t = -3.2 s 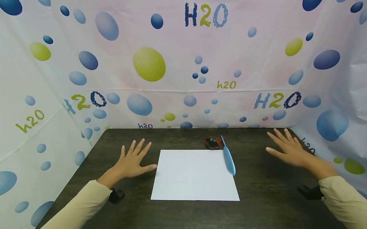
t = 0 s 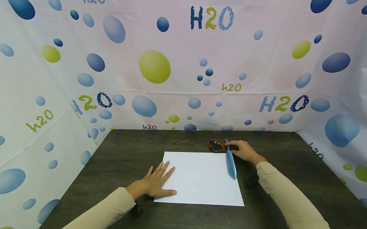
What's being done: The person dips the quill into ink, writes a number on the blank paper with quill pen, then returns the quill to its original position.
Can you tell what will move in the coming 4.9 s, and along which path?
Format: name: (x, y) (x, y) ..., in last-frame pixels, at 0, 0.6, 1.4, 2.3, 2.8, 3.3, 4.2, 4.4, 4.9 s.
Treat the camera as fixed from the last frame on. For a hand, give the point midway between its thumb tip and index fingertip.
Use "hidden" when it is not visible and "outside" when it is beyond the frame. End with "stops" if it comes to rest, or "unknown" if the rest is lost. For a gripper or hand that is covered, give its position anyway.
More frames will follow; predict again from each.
blue feather quill pen: (231, 161) (228, 162) (234, 150) (249, 141) (246, 141) (240, 140) (234, 139) (235, 138) (237, 138)
right hand: (229, 148) (229, 149) (230, 143) (231, 142) (227, 144) (224, 145) (218, 144) (219, 143) (223, 146)

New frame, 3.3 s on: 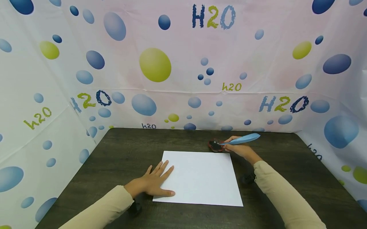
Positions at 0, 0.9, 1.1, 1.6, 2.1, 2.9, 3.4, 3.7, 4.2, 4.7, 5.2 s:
blue feather quill pen: (240, 140) (234, 139) (234, 138) (236, 138) (234, 138) stops

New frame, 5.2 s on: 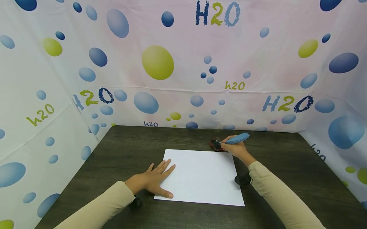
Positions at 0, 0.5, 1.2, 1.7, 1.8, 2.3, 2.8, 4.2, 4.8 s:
blue feather quill pen: (235, 140) (236, 141) (240, 145) (226, 153) (224, 154) (221, 156) (221, 156) (213, 158) (210, 162)
right hand: (221, 145) (222, 144) (221, 147) (208, 158) (206, 159) (204, 160) (204, 160) (197, 164) (192, 170)

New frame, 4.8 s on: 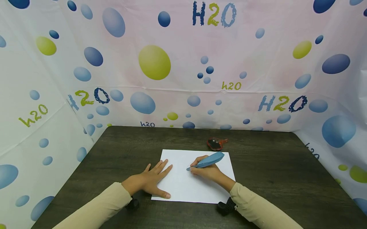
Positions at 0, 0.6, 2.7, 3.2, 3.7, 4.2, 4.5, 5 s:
blue feather quill pen: (207, 162) (208, 165) (226, 160) (223, 157) (219, 158) (215, 159) (212, 161) (209, 163)
right hand: (189, 170) (191, 178) (207, 170) (206, 167) (202, 167) (197, 169) (194, 170) (191, 173)

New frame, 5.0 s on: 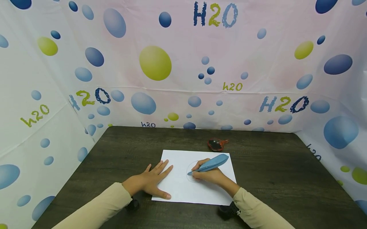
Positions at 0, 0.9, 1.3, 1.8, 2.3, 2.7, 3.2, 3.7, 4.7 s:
blue feather quill pen: (210, 164) (209, 166) (209, 166) (219, 155) (235, 150) (247, 151) (249, 153) (242, 161) (235, 165)
right hand: (191, 175) (191, 176) (191, 175) (197, 162) (212, 151) (225, 145) (232, 146) stops

